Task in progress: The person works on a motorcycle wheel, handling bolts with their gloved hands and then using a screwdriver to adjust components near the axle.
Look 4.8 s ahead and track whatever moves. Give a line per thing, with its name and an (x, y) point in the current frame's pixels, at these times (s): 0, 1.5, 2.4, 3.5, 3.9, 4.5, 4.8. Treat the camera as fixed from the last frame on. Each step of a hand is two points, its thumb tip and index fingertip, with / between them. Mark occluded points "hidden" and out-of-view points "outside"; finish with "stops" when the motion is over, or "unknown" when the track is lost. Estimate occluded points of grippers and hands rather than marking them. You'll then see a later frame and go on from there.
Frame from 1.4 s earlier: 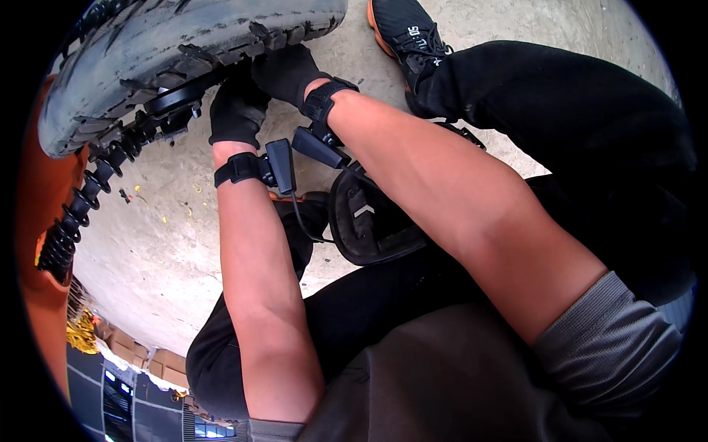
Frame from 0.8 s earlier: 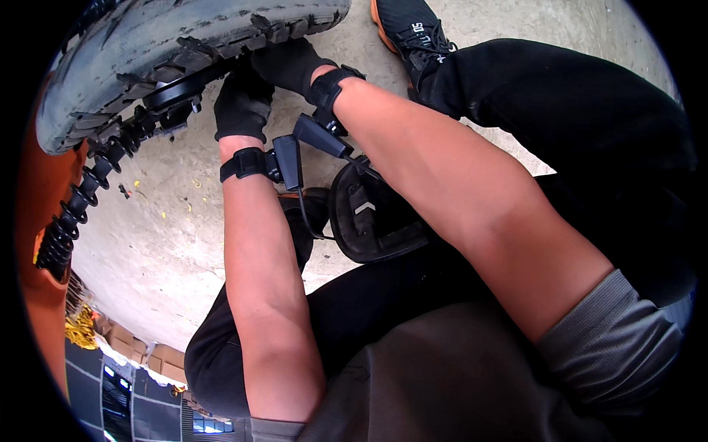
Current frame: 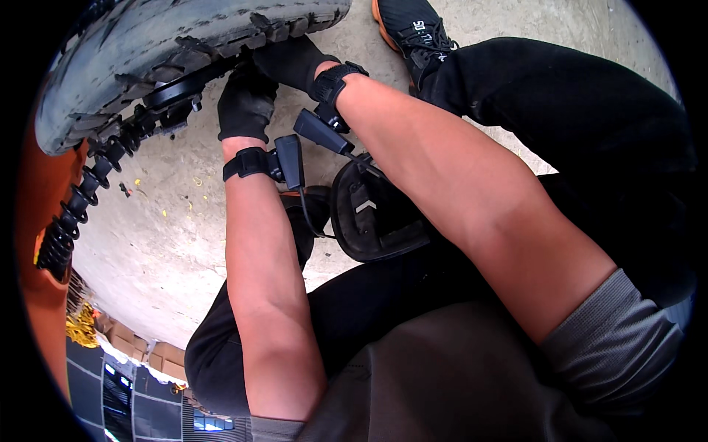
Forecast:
left hand: (268, 81)/(263, 67) (255, 82)/(254, 67) (252, 81)/(253, 67) (232, 66)/(239, 61) (233, 68)/(236, 51) (224, 55)/(231, 40) (242, 60)/(239, 49)

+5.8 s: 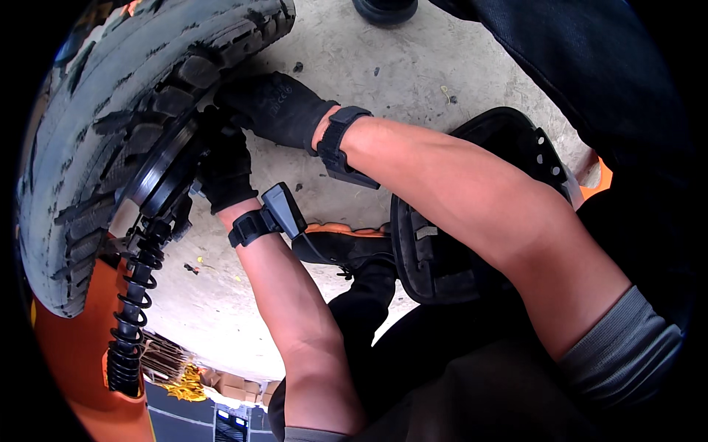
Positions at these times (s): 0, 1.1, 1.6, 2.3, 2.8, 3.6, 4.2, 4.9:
left hand: (189, 139)/(196, 116) (216, 129)/(210, 110) (219, 130)/(212, 111) (231, 119)/(221, 103) (207, 129)/(210, 111) (190, 145)/(192, 124) (207, 149)/(199, 135) (214, 137)/(205, 121)
right hand: (236, 114)/(225, 102) (237, 117)/(226, 100) (236, 117)/(225, 101) (240, 114)/(228, 99) (236, 118)/(227, 99) (246, 109)/(235, 92) (242, 104)/(245, 96) (239, 100)/(240, 100)

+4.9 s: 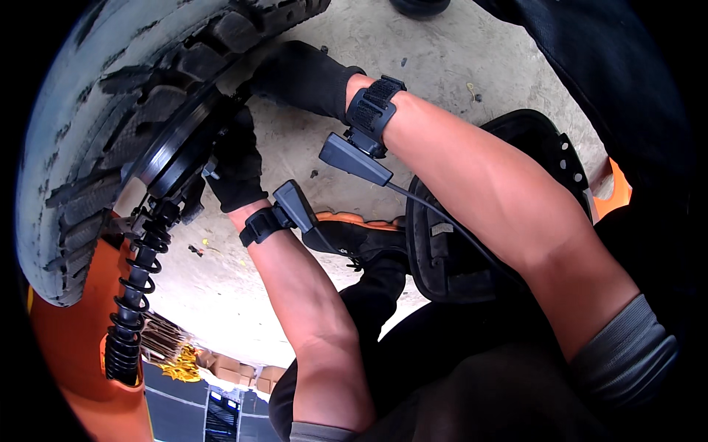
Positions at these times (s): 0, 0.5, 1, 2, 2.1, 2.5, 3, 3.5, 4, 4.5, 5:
left hand: (229, 118)/(221, 101) (237, 110)/(231, 91) (200, 124)/(214, 93) (213, 110)/(228, 91) (215, 109)/(229, 91) (217, 113)/(223, 89) (221, 112)/(221, 92) (226, 118)/(225, 99) (222, 107)/(239, 76) (220, 108)/(237, 79) (212, 115)/(226, 87)

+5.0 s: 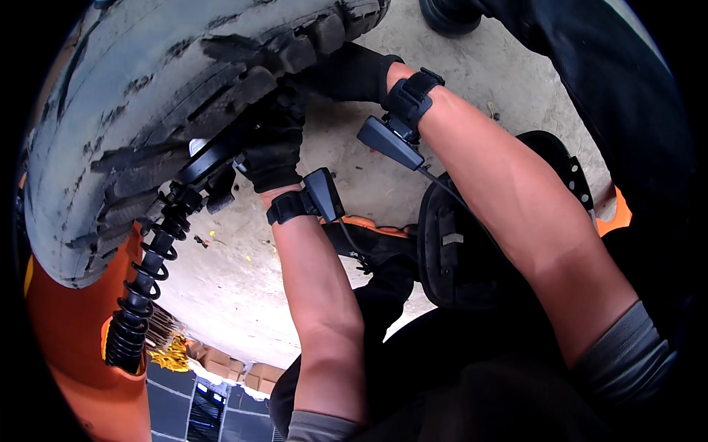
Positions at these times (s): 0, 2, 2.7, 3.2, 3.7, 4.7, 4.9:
left hand: (242, 106)/(258, 81) (252, 89)/(249, 73) (240, 111)/(267, 82) (234, 110)/(262, 76) (263, 104)/(270, 81) (258, 94)/(261, 78) (254, 99)/(260, 83)
right hand: (296, 76)/(298, 76) (292, 75)/(289, 74) (295, 80)/(293, 79) (291, 82)/(286, 73) (301, 73)/(295, 65) (306, 69)/(311, 74) (350, 50)/(356, 61)

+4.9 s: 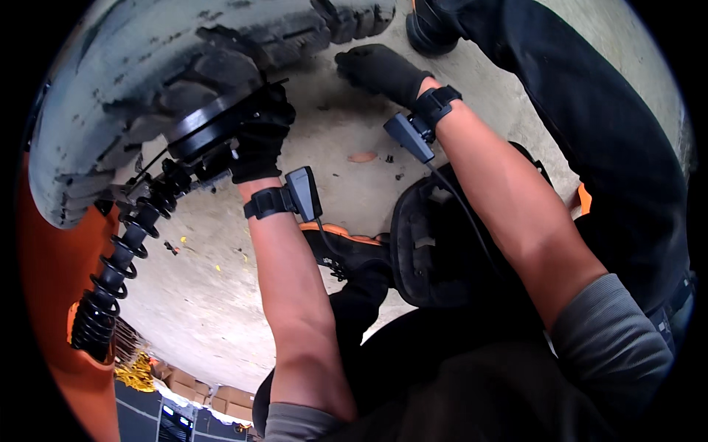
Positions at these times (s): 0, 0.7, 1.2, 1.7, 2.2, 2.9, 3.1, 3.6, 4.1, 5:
left hand: (244, 99)/(254, 83) (223, 104)/(249, 79) (227, 97)/(253, 77) (221, 100)/(256, 71) (232, 95)/(261, 73) stops
right hand: (343, 60)/(346, 72) (394, 142)/(396, 134) (385, 149)/(387, 142) (326, 78)/(321, 74) (304, 84)/(302, 71) (300, 79)/(296, 71) (300, 76)/(294, 69) (301, 75)/(291, 67) (299, 84)/(301, 78) (298, 80)/(292, 68)

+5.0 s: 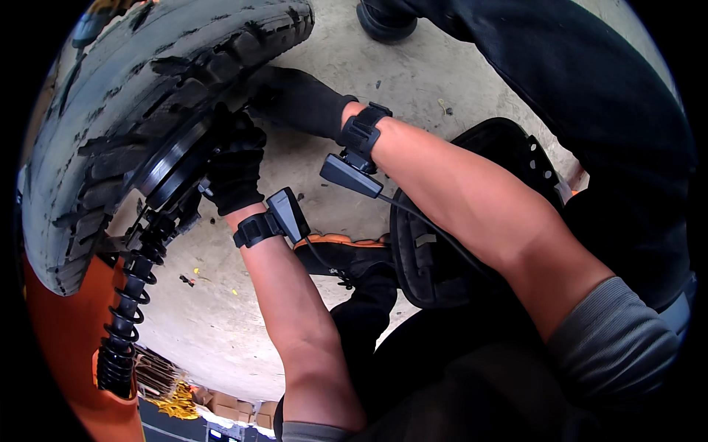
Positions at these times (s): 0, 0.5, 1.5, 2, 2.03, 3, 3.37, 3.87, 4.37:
left hand: (203, 129)/(224, 106) (196, 137)/(225, 105) (189, 138)/(216, 110) (178, 149)/(217, 110) (177, 149)/(217, 108) (191, 137)/(219, 114) (192, 135)/(220, 112) (187, 145)/(223, 110) (189, 141)/(225, 106)
right hand: (260, 103)/(252, 92) (255, 104)/(249, 97) (252, 111)/(243, 102) (247, 103)/(245, 98) (248, 103)/(247, 98) (248, 107)/(244, 97) (252, 110)/(242, 95) (252, 87)/(262, 112) (255, 75)/(268, 118)

